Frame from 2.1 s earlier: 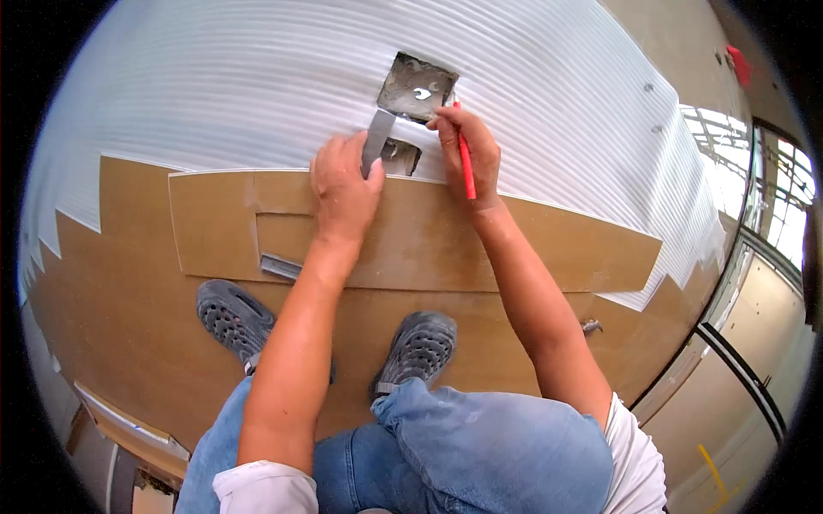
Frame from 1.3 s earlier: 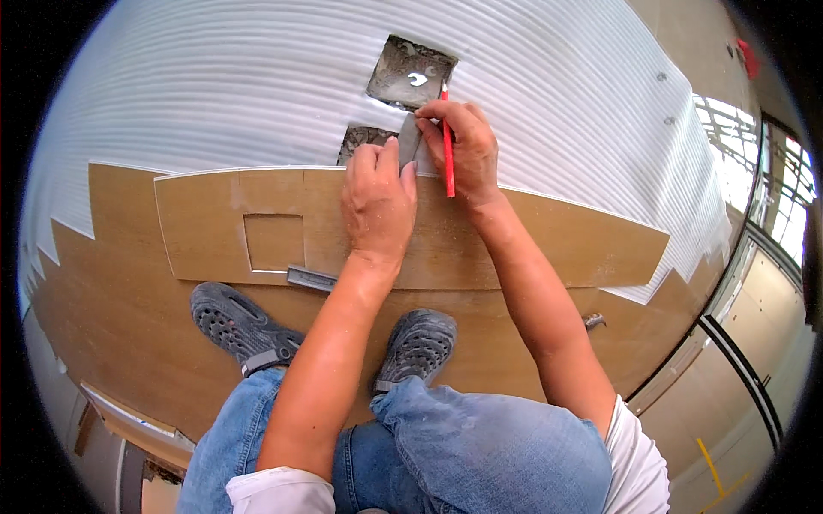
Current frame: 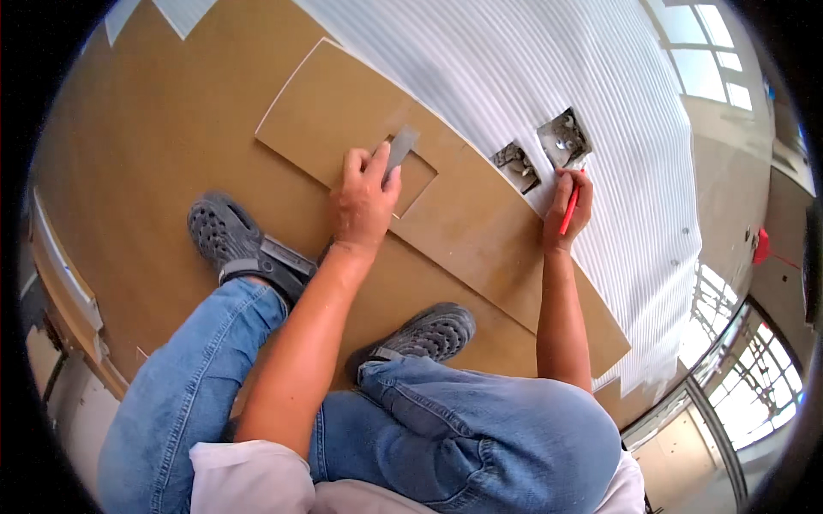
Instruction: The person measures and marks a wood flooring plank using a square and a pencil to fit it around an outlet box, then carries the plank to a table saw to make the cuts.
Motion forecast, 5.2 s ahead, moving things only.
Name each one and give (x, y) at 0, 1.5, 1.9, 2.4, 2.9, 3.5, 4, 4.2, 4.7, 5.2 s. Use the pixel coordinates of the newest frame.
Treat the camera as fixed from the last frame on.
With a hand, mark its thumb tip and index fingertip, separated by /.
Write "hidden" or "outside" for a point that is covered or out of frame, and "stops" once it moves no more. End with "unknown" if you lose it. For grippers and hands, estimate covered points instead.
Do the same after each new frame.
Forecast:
red pencil: (571, 206) (571, 205) (571, 206) (563, 201) (563, 201) (565, 203) (566, 203) (565, 204) (482, 161) (456, 150)
left hand: (395, 179)/(386, 154) (403, 166)/(392, 146) (402, 167)/(392, 147) (408, 193)/(399, 172) (398, 181)/(388, 159) (398, 166)/(388, 146) stops
right hand: (565, 176)/(563, 173) (567, 175)/(565, 171) (567, 175)/(566, 170) (548, 174)/(562, 170) (552, 174)/(562, 170) (558, 174)/(563, 169) (559, 175)/(564, 170) (559, 175)/(563, 169) (460, 140)/(456, 126) (429, 139)/(432, 129)

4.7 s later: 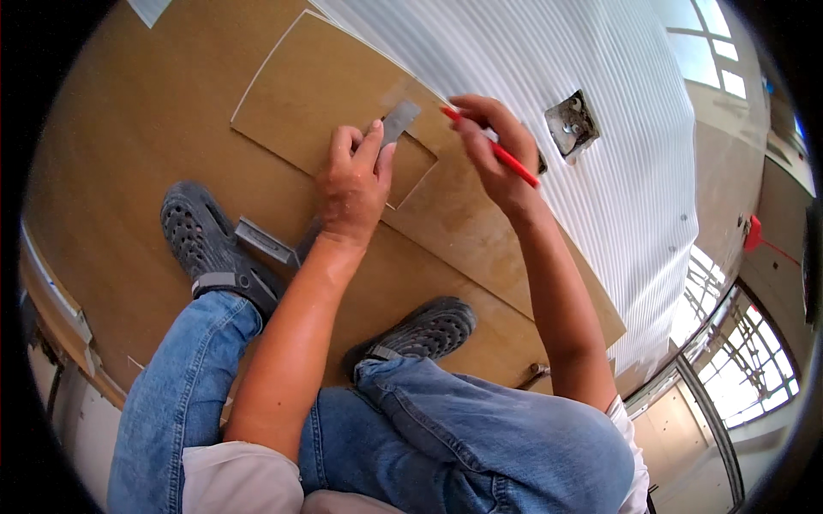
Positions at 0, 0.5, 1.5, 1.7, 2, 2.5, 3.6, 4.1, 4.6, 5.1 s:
metal try square: (347, 188) (350, 186) (374, 206) (386, 210) (386, 206) (385, 207) (393, 211) (392, 207) (332, 173) (375, 100)
red pencil: (491, 146) (461, 132) (515, 163) (504, 184) (496, 178) (498, 181) (487, 183) (494, 181) (468, 217) (464, 179)
left hand: (391, 149)/(380, 125) (392, 151)/(382, 125) (411, 169)/(402, 144) (424, 176)/(414, 150) (428, 178)/(419, 152) (427, 178)/(419, 155) (428, 181)/(419, 157) (423, 180)/(417, 155) (414, 176)/(414, 170) (412, 137)/(420, 121)
right hand: (468, 122)/(462, 106) (431, 120)/(434, 109) (494, 138)/(490, 135) (488, 160)/(488, 156) (477, 158)/(479, 152) (475, 160)/(479, 153) (466, 165)/(472, 156) (471, 162)/(476, 157) (447, 210)/(463, 184) (450, 175)/(461, 154)

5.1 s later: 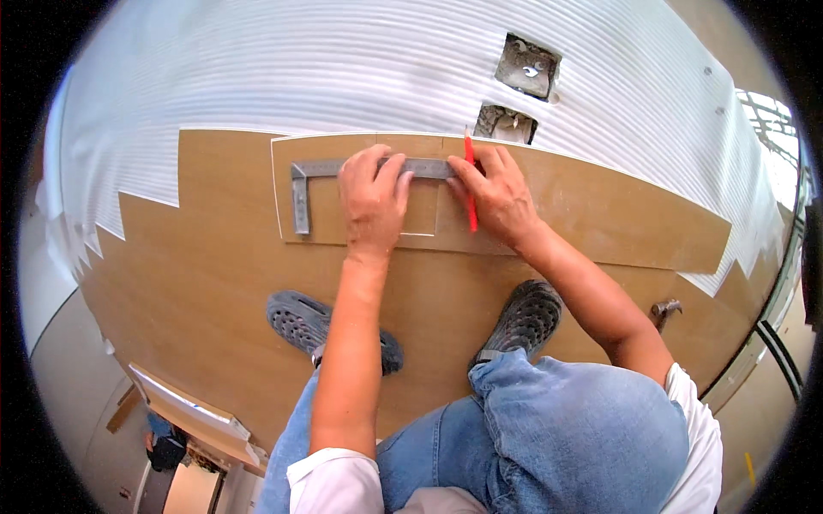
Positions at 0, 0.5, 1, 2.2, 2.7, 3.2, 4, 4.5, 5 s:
metal try square: (360, 168) (357, 165) (359, 164) (359, 163) (355, 163) (355, 161) (290, 179) (239, 186) (237, 198)
red pencil: (471, 180) (474, 176) (474, 176) (484, 155) (441, 155) (446, 146) (555, 179) (575, 163) (566, 157)
left hand: (408, 175)/(403, 160) (405, 191)/(389, 161) (405, 191)/(403, 159) (406, 193)/(410, 159) (407, 194)/(409, 159) (407, 191)/(408, 158) (299, 194)/(280, 176) (237, 207)/(218, 212) (274, 179)/(274, 199)
right hand: (458, 183)/(453, 162) (459, 177)/(455, 155) (458, 177)/(455, 156) (455, 156)/(458, 155) (407, 157)/(418, 151) (417, 144)/(426, 144) (537, 156)/(531, 146) (558, 162)/(565, 143) (550, 155)/(557, 144)

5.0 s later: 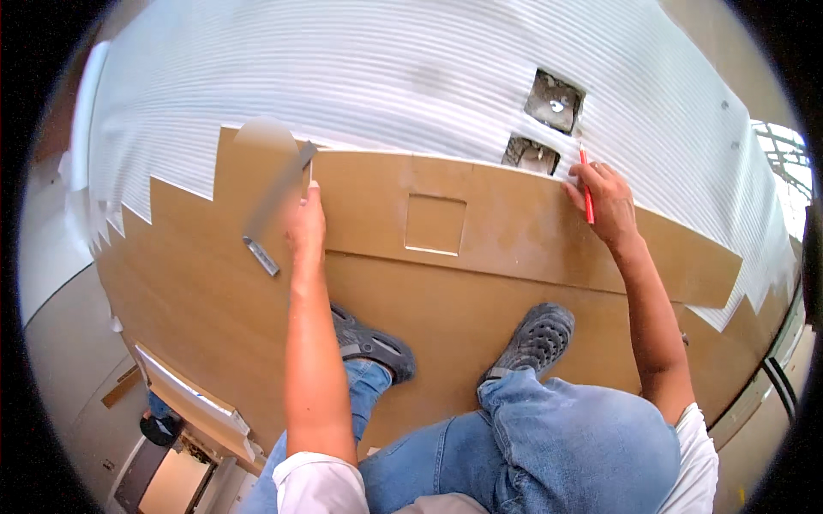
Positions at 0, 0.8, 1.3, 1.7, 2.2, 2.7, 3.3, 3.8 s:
wood flooring plank with square cutout: (525, 225) (520, 219) (592, 192) (130, 175) outside (86, 416) (48, 339) (78, 367)
metal try square: (273, 199) (264, 213) (200, 276) (200, 276) (200, 276) hidden hidden hidden
red pencil: (586, 188) (650, 203) (773, 199) hidden hidden hidden hidden hidden
left hand: (312, 185)/(310, 204) (312, 173)/(323, 198) (144, 311)/(162, 320) outside outside (212, 499)/(214, 496) (163, 454)/(167, 449) (148, 436)/(153, 437)
right hand: (572, 186)/(580, 175) (642, 194)/(645, 197) (755, 188)/(756, 211) unknown

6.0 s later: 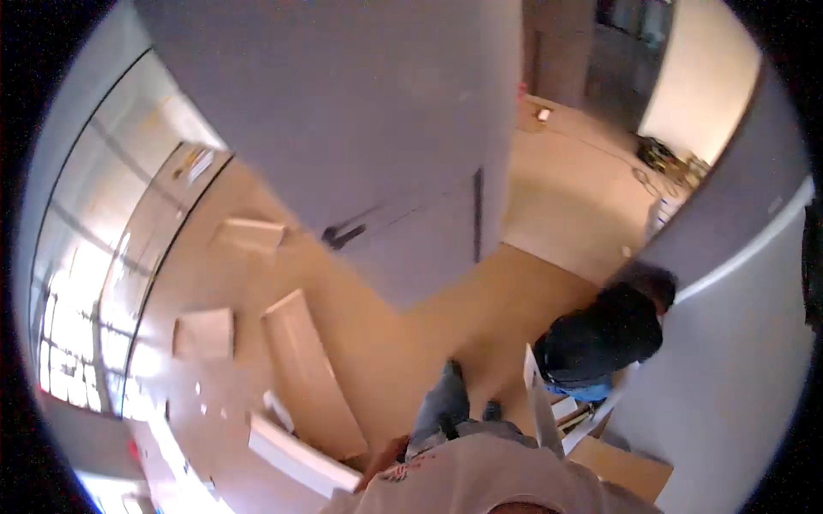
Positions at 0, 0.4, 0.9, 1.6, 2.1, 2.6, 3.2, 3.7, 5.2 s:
wood flooring plank with square cutout: (543, 411) (539, 370) (548, 330) (575, 269) (607, 214) (640, 185) (704, 173) (733, 184) (785, 215)
red pencil: hidden hidden hidden hidden hidden hidden hidden (731, 186) (780, 207)
left hand: (394, 438)/(396, 441) (398, 360)/(399, 365) (436, 274)/(434, 279) (516, 191)/(514, 196) (551, 155)/(549, 157) (586, 140)/(582, 142) (624, 138)/(620, 137) (693, 149)/(690, 150) (773, 198)/(773, 202)
right hand: (565, 414)/(564, 422) (545, 392)/(541, 403) (543, 343)/(536, 355) (583, 273)/(574, 284) (609, 219)/(600, 226) (647, 189)/(638, 197) (713, 177)/(707, 183) (733, 186)/(731, 188) (780, 203)/(779, 204)

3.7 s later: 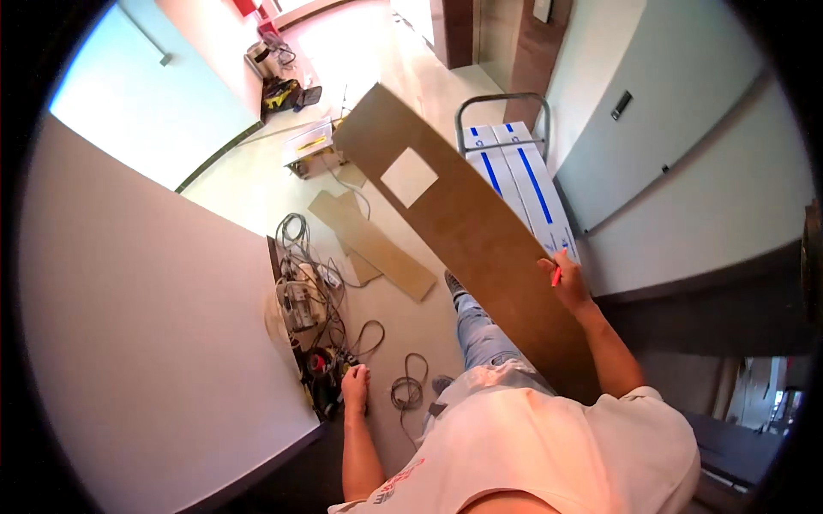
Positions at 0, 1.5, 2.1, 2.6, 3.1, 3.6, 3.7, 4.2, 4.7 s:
wood flooring plank with square cutout: (486, 251) (310, 60) (302, 116) (292, 174) (286, 195) (292, 193) stops
red pencil: (557, 271) (319, 71) hidden hidden hidden (310, 121) (317, 130) (337, 124) (351, 126)
thin wood offcut strip: hidden hidden hidden (307, 137) (307, 137) (307, 137) (307, 137) (328, 132) (352, 142)
left hand: (362, 366)/(366, 368) (298, 95)/(300, 95) (298, 130)/(295, 138) (300, 187)/(297, 193) (301, 211)/(296, 216) (306, 207)/(302, 211) stops
right hand: (542, 261)/(555, 268) (306, 71)/(305, 75) (350, 61)/(355, 63) (318, 116)/(320, 119) (287, 143)/(289, 148) (306, 127)/(304, 128) (316, 133)/(312, 134) (337, 126)/(334, 127) (352, 129)/(350, 135)

